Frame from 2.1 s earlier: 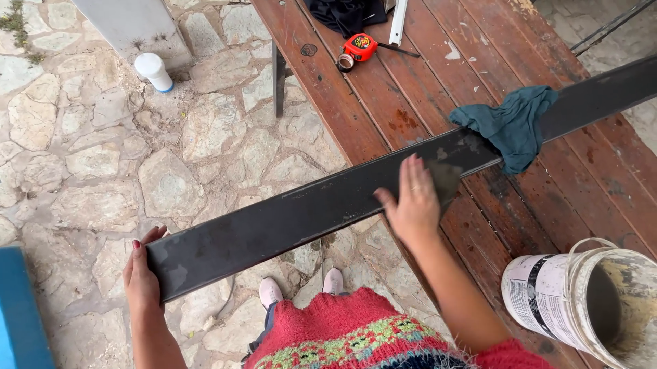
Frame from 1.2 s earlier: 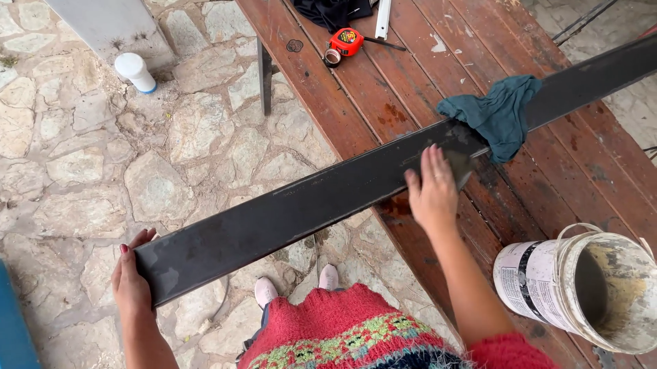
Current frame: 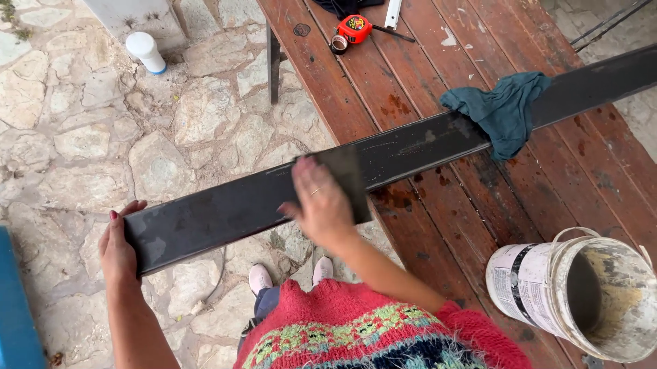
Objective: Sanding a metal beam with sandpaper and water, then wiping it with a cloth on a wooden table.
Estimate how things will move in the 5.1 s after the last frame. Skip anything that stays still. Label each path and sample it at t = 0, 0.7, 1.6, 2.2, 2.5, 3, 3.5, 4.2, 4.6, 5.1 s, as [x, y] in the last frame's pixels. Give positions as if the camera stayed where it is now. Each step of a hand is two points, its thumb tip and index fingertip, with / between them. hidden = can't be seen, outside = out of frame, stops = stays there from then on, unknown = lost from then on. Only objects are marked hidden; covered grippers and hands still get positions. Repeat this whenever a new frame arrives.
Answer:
dark sandpaper sheet: [339, 184] [407, 182] [283, 215] [379, 180] [362, 179] [348, 182] [334, 190] [371, 200] [344, 204] [335, 200]
left hand: [114, 214]/[143, 206] [111, 216]/[140, 209] [113, 209]/[140, 203] [118, 210]/[140, 203] [125, 209]/[145, 204] [126, 209]/[146, 204] [124, 209]/[146, 204] [123, 210]/[144, 205] stops
right hand: [293, 203]/[308, 162] [346, 194]/[365, 159] [214, 248]/[231, 198] [300, 184]/[328, 153] [281, 195]/[307, 158] [270, 200]/[294, 160] [253, 221]/[270, 175] [295, 241]/[317, 192] [276, 249]/[296, 188] [275, 256]/[284, 194]

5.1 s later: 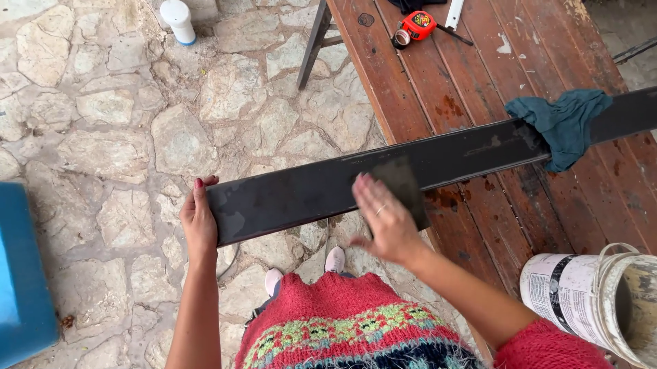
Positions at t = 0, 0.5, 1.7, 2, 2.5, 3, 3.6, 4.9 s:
dark sandpaper sheet: [395, 193] [386, 192] [480, 174] [468, 179] [470, 163] [351, 188] [325, 206] [325, 206]
right hand: [350, 241]/[360, 182] [338, 245]/[342, 181] [421, 203]/[449, 160] [419, 202]/[448, 158] [417, 180]/[448, 137] [317, 232]/[335, 167] [551, 102]/[568, 91] [587, 127]/[607, 121]

